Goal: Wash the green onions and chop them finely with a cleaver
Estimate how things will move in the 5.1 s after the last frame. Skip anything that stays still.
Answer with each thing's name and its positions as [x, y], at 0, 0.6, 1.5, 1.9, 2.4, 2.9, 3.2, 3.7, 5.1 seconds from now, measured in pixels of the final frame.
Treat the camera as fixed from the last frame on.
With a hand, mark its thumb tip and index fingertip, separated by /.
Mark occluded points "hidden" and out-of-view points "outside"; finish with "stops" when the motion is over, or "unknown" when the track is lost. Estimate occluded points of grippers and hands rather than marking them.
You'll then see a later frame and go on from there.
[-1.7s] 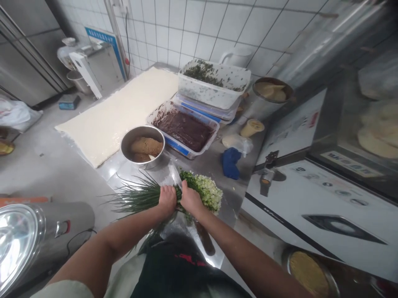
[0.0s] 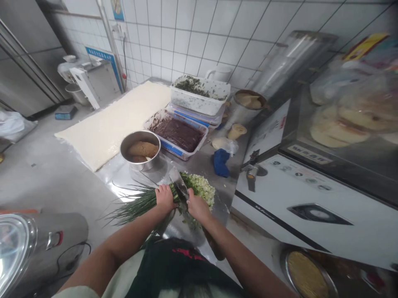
steel cleaver with wooden handle: [182, 190] [184, 194] [170, 176] [180, 184] [168, 178] [182, 183] [179, 190] [166, 176] [186, 184]
right hand: [190, 202]/[189, 192] [193, 210]/[191, 200] [176, 189]/[173, 181] [190, 199]/[188, 191] [178, 190]/[175, 183] [189, 199]/[189, 190] [189, 205]/[185, 194] [172, 185]/[172, 178] [186, 196]/[188, 189]

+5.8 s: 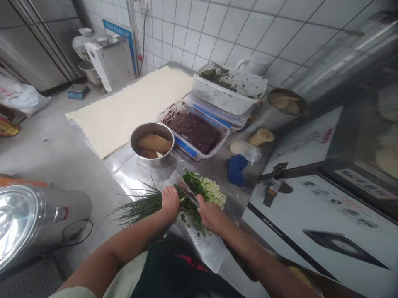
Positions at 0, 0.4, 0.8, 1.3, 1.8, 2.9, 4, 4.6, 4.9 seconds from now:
steel cleaver with wooden handle: [188, 192] [177, 179] [184, 180] [195, 186] [190, 199] [193, 196] [193, 193] [199, 208] [201, 204]
left hand: [181, 205]/[174, 192] [180, 201]/[175, 191] [176, 196]/[175, 193] [184, 204]/[177, 190] [183, 209]/[174, 190] [182, 207]/[175, 192] [184, 207]/[177, 186] [182, 204]/[174, 183] [183, 212]/[177, 193]
right hand: [201, 211]/[196, 200] [188, 195]/[185, 185] [191, 197]/[190, 189] [202, 203]/[203, 195] [203, 219]/[199, 209] [202, 217]/[201, 206] [203, 212]/[201, 200] [209, 240]/[208, 241] [214, 236]/[212, 241]

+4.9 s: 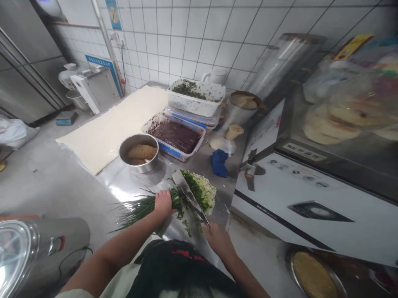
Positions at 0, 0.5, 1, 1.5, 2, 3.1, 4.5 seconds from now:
steel cleaver with wooden handle: [190, 197] [179, 190] [178, 190] [171, 185] [182, 190] hidden [184, 200]
left hand: [176, 209]/[168, 192] [177, 208]/[170, 195] [176, 206]/[168, 194] [172, 199]/[169, 195] [176, 205]/[167, 194] [177, 208]/[166, 189] [180, 205]/[166, 189]
right hand: [203, 222]/[203, 228] [192, 209]/[194, 213] [193, 211]/[194, 214] [187, 205]/[189, 208] [196, 212]/[198, 217] unknown

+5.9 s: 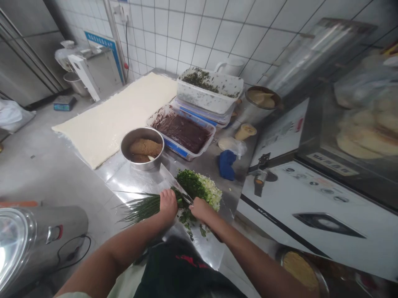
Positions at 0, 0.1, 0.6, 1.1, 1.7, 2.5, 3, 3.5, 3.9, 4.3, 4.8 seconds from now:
steel cleaver with wooden handle: [177, 185] [174, 181] [190, 194] [188, 196] [184, 198] [186, 198] [179, 183] [182, 191] [171, 182] [184, 185] [178, 192]
bunch of green onions: [149, 206] [150, 206] [148, 209] [150, 210] [147, 212] [148, 214] [151, 211] stops
left hand: [176, 202]/[172, 193] [176, 201]/[173, 193] [181, 210]/[168, 189] [177, 204]/[171, 195] [181, 212]/[168, 187] [179, 209]/[169, 196] [178, 207]/[171, 195] [178, 208]/[171, 195] [177, 205]/[172, 195] [179, 209]/[168, 189] [175, 205]/[169, 195]
right hand: [192, 208]/[194, 211] [188, 203]/[190, 207] [200, 220]/[201, 228] unknown

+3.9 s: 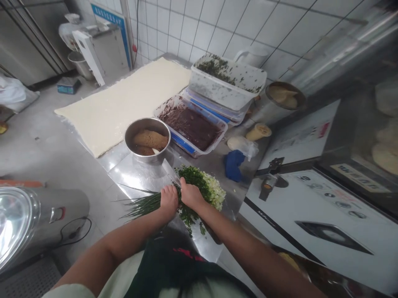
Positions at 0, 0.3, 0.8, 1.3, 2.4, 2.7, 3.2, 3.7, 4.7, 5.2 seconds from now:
steel cleaver with wooden handle: [175, 178] [188, 182] [181, 189] [187, 182] [185, 180] [184, 193] [177, 181] [183, 196] [194, 188] [188, 198]
bunch of green onions: [151, 204] [149, 206] [150, 203] [147, 208] [146, 208] [146, 208] [150, 204] [148, 207] [148, 215] [153, 216]
left hand: [179, 201]/[174, 190] [180, 205]/[170, 184] [177, 200]/[171, 190] [180, 207]/[169, 186] [177, 206]/[168, 187] [176, 207]/[168, 192] [175, 204]/[169, 193] [174, 204]/[168, 193] [175, 213]/[164, 186] [171, 197]/[170, 196]
right hand: [183, 191]/[180, 182] [193, 196]/[195, 189] [192, 205]/[187, 194] [191, 195]/[193, 187] [189, 195]/[190, 188] [196, 212]/[192, 201] [183, 194]/[182, 185] [194, 216]/[190, 204] [198, 204]/[200, 196] [197, 220]/[197, 209]

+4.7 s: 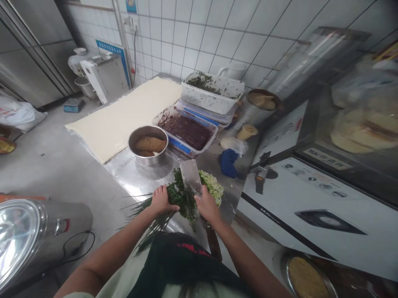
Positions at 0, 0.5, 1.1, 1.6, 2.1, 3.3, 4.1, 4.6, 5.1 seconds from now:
steel cleaver with wooden handle: [193, 182] [188, 192] [190, 193] [190, 192] [186, 196] [180, 186] [184, 191] [176, 176] [182, 188]
bunch of green onions: [153, 210] [157, 211] [157, 211] [150, 208] [151, 209] [152, 202] [151, 206] stops
left hand: [178, 207]/[166, 184] [173, 193]/[172, 192] [177, 197]/[173, 192] [183, 209]/[169, 185] [178, 204]/[170, 191] [177, 201]/[174, 191] [175, 196]/[172, 187] [174, 195]/[172, 188] [175, 200]/[170, 189]
right hand: [197, 196]/[199, 189] [198, 210]/[197, 201] [197, 210]/[197, 202] [198, 210]/[198, 201] [198, 214]/[194, 205] [192, 201]/[185, 189] [198, 208]/[192, 198] [184, 189]/[182, 181] [193, 203]/[189, 194]

